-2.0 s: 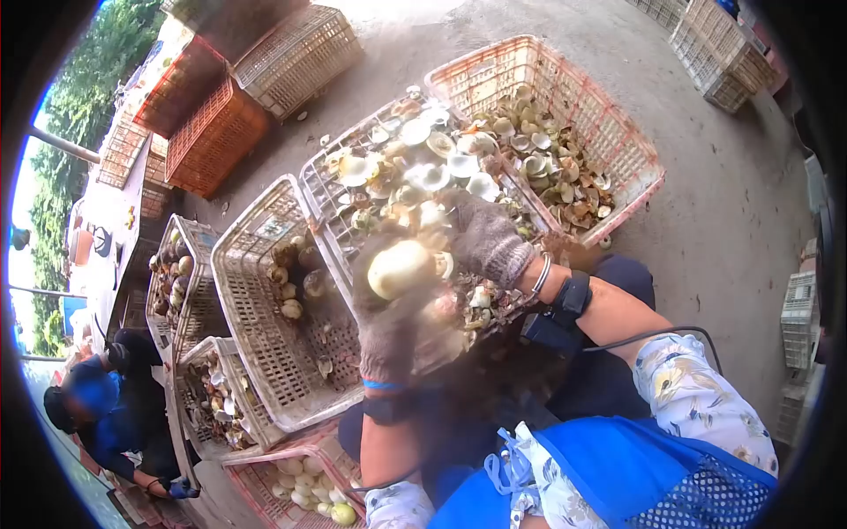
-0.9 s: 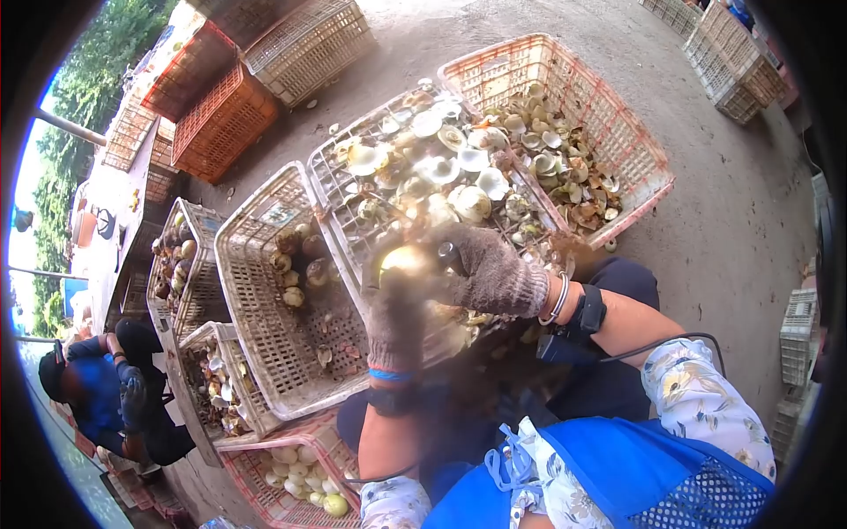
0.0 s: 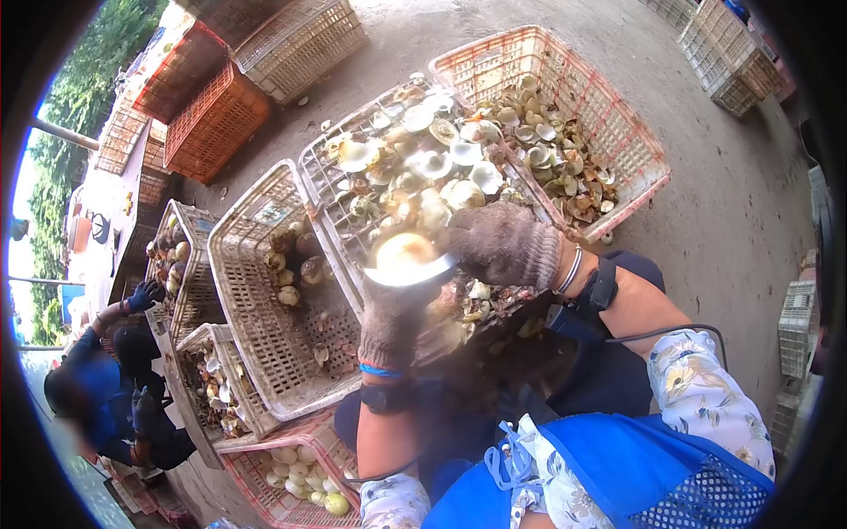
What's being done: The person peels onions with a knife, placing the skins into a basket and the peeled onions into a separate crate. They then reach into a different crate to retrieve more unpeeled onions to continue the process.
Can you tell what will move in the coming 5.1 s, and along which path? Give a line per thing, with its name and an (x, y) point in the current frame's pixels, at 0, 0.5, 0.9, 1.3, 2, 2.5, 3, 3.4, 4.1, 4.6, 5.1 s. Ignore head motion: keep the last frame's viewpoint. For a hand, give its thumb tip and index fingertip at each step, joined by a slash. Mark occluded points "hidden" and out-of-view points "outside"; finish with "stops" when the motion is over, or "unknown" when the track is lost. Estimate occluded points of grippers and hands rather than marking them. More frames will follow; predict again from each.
curved knife: (430, 270) (436, 273) (439, 269) (437, 267) (414, 252) (411, 244) (417, 267) (412, 268) (444, 196) (435, 204) (436, 221)
pale yellow onion: (405, 259) (425, 269) (416, 261) (425, 264) (365, 251) (393, 255) (359, 248) (357, 253) (391, 253) (413, 251) (418, 269)
left hand: (440, 279)/(432, 253) (459, 287)/(445, 252) (453, 281)/(448, 260) (455, 284)/(450, 265) (343, 265)/(362, 238) (416, 268)/(399, 234) (376, 255)/(370, 230) (390, 257)/(376, 240) (427, 277)/(393, 232) (418, 259)/(385, 231) (437, 271)/(420, 237)
right hand: (466, 256)/(444, 240) (465, 253)/(454, 240) (476, 254)/(456, 238) (465, 247)/(453, 235) (446, 265)/(447, 242) (448, 262)/(447, 247) (460, 277)/(452, 262) (458, 278)/(452, 261) (437, 236)/(437, 241) (427, 257)/(426, 227) (441, 261)/(432, 245)

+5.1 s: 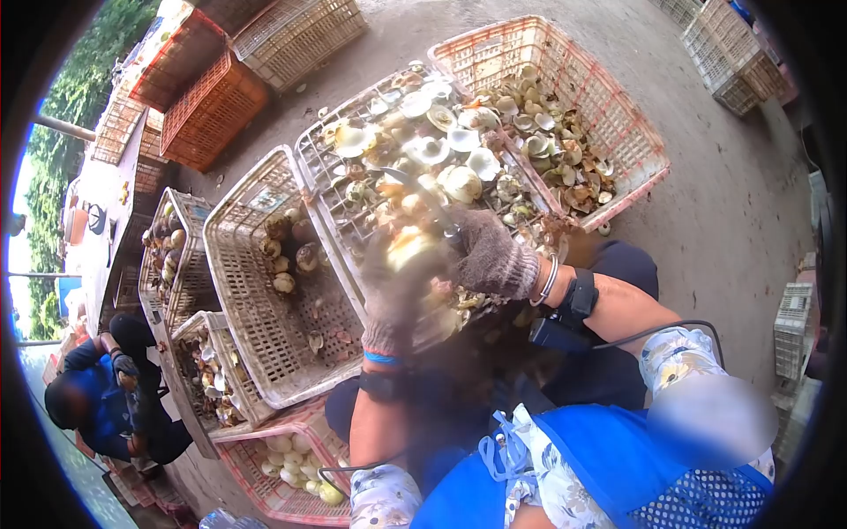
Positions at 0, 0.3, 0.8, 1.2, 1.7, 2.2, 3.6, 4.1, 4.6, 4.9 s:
curved knife: (431, 205) (426, 199) (410, 259) (413, 243) (450, 178) (403, 230) (422, 215) (422, 205) (423, 241) (416, 253)
pale yellow onion: (413, 253) (416, 256) (357, 243) (361, 239) (367, 243) (371, 245) (397, 261) (412, 250) (405, 266) (403, 267)
left hand: (432, 255)/(415, 221) (398, 251)/(405, 232) (389, 237)/(373, 227) (340, 237)/(360, 225) (330, 235)/(360, 215) (332, 232)/(364, 223) (386, 242)/(387, 233) (436, 273)/(393, 218) (425, 270)/(401, 252) (427, 268)/(403, 254)
right hand: (436, 246)/(427, 230) (435, 243)/(432, 229) (444, 267)/(438, 248) (418, 288)/(423, 281) (429, 235)/(437, 240) (434, 251)/(435, 227) (412, 260)/(411, 242) (409, 223)/(419, 227) (453, 272)/(457, 254) (453, 275)/(443, 243)

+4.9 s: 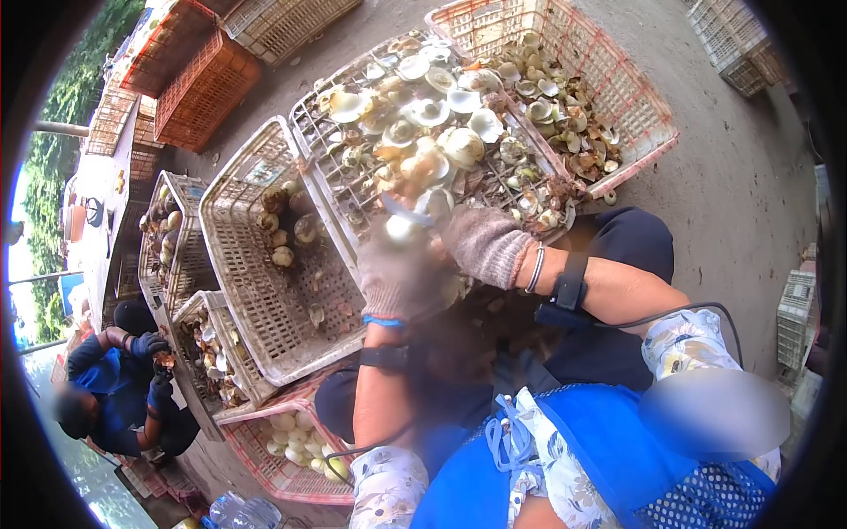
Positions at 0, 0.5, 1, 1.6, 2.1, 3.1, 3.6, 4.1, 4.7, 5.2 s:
curved knife: (416, 217) (419, 215) (416, 217) (418, 233) (415, 253) (409, 307) (444, 286) (453, 226) (396, 209) (426, 175)
pale yellow onion: (402, 231) (396, 236) (403, 234) (417, 246) (439, 273) (361, 334) (403, 308) (320, 356) hidden hidden
left hand: (428, 231)/(402, 218) (410, 237)/(392, 218) (426, 240)/(402, 220) (436, 265)/(407, 233) (451, 293)/(427, 261) (387, 347)/(363, 316) (372, 322)/(399, 296) (306, 369)/(314, 334) (243, 313)/(243, 308) (310, 216)/(300, 215)
right hand: (455, 239)/(444, 206) (449, 243)/(450, 218) (451, 244)/(444, 220) (463, 252)/(450, 218) (471, 270)/(467, 260) (442, 331)/(435, 287) (470, 321)/(446, 294) (493, 259)/(484, 230) (431, 235)/(417, 203) (435, 197)/(422, 164)

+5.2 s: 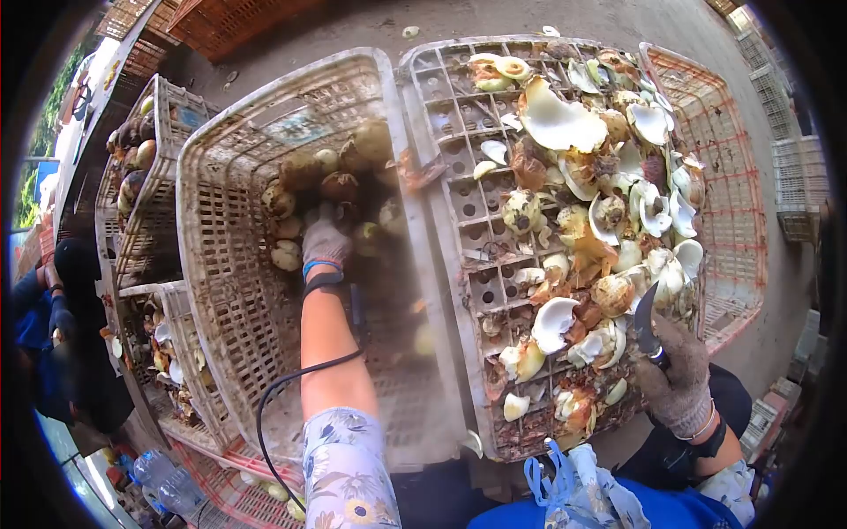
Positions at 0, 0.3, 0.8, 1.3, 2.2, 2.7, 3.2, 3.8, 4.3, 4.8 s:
curved knife: (644, 331) (652, 320) (650, 432) (706, 478) (657, 449) (654, 441) (712, 430) (789, 399) (748, 403) (703, 454)
large white onion: (344, 255) (347, 262) (310, 359) (559, 452) (633, 463) (558, 422) (649, 485) (637, 469) (690, 477) (662, 471)
left hand: (353, 224)/(334, 212) (355, 262)/(341, 248) (351, 407)/(314, 324) (564, 485)/(558, 400) (638, 470)/(653, 422) (560, 450)/(555, 379) (660, 497)/(668, 443) (644, 471)/(662, 437) (688, 509)/(687, 427) (666, 485)/(671, 427)
right hand: (641, 368)/(650, 316) (649, 364)/(663, 310) (641, 481)/(641, 440) (694, 498)/(709, 468) (664, 461)/(675, 436) (687, 424)/(694, 408) (683, 480)/(672, 446) (747, 462)/(742, 431) (703, 472)/(687, 447) (668, 501)/(693, 450)

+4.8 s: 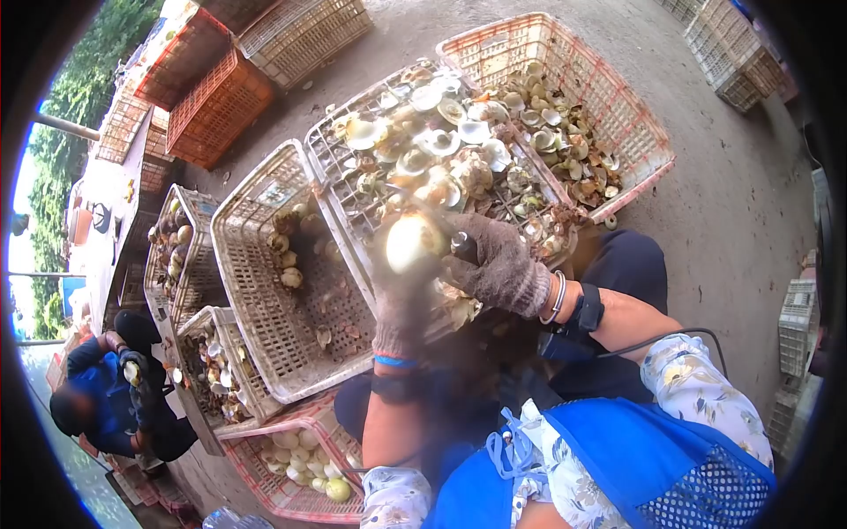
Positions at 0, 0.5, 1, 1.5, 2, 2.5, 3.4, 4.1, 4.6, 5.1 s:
curved knife: (445, 225) (454, 206) (482, 186) (461, 191) (477, 172) (429, 253) (439, 206) (459, 207) (442, 208) (442, 246)
large white onion: (414, 245) (420, 245) (452, 236) (435, 235) (407, 243) (414, 248) (263, 440) (303, 489) stops
greenish onion with brown skin: hidden hidden hidden hidden hidden hidden hidden hidden (281, 261) (316, 275)
left hand: (432, 257)/(405, 219) (453, 261)/(429, 216) (453, 264)/(426, 219) (441, 239)/(413, 216) (436, 253)/(410, 223) (451, 260)/(417, 220) (265, 433)/(246, 438) (335, 243)/(325, 233) (276, 263)/(279, 252) (365, 283)/(328, 250)
right hand: (440, 268)/(443, 229) (462, 242)/(456, 213) (461, 229)/(453, 218) (453, 234)/(451, 214) (467, 203)/(489, 169) (465, 249)/(463, 227) (449, 240)/(452, 218) (458, 232)/(452, 213) (448, 236)/(444, 213) (454, 279)/(444, 239)

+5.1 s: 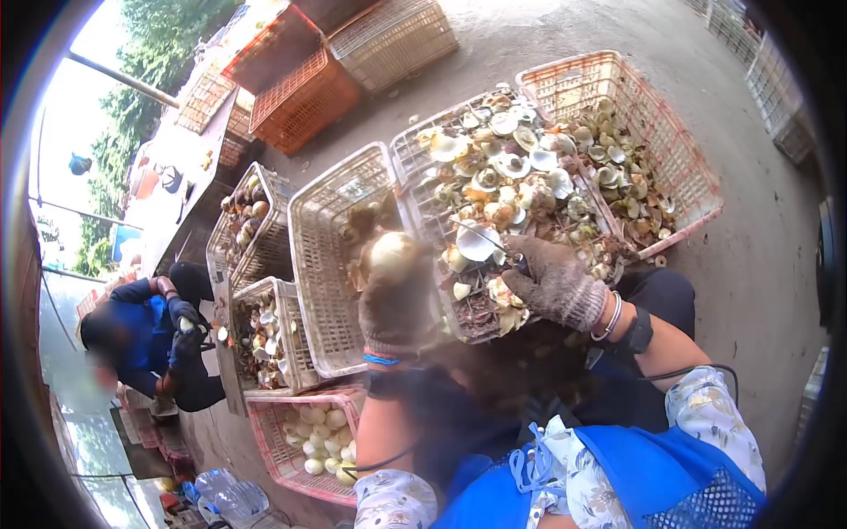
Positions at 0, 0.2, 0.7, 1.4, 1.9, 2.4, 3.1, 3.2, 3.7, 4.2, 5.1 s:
curved knife: (503, 250) (486, 260) (466, 254) (468, 253) (478, 246) (493, 194) (477, 230) (474, 235) (504, 185) (471, 234) (497, 196)
greenish onion with brown skin: (392, 258) (423, 258) (417, 237) (418, 237) (434, 251) (459, 254) (450, 250) (453, 253) (458, 246) (448, 242) (472, 240)
left hand: (432, 272)/(406, 239) (432, 273)/(425, 241) (439, 262)/(422, 234) (448, 258)/(404, 220) (452, 275)/(438, 240) (471, 265)/(464, 236) (463, 256)/(462, 235) (473, 262)/(469, 239) (446, 253)/(457, 230) (471, 255)/(462, 234) (491, 268)/(452, 214)
right hand: (509, 278)/(506, 244) (505, 284)/(503, 252) (488, 269)/(490, 247) (494, 274)/(496, 261) (496, 267)/(493, 261) (476, 236)/(478, 229) (469, 251)/(471, 221) (467, 261)/(464, 236) (480, 216)/(474, 212) (499, 238)/(494, 212) (486, 238)/(479, 239)

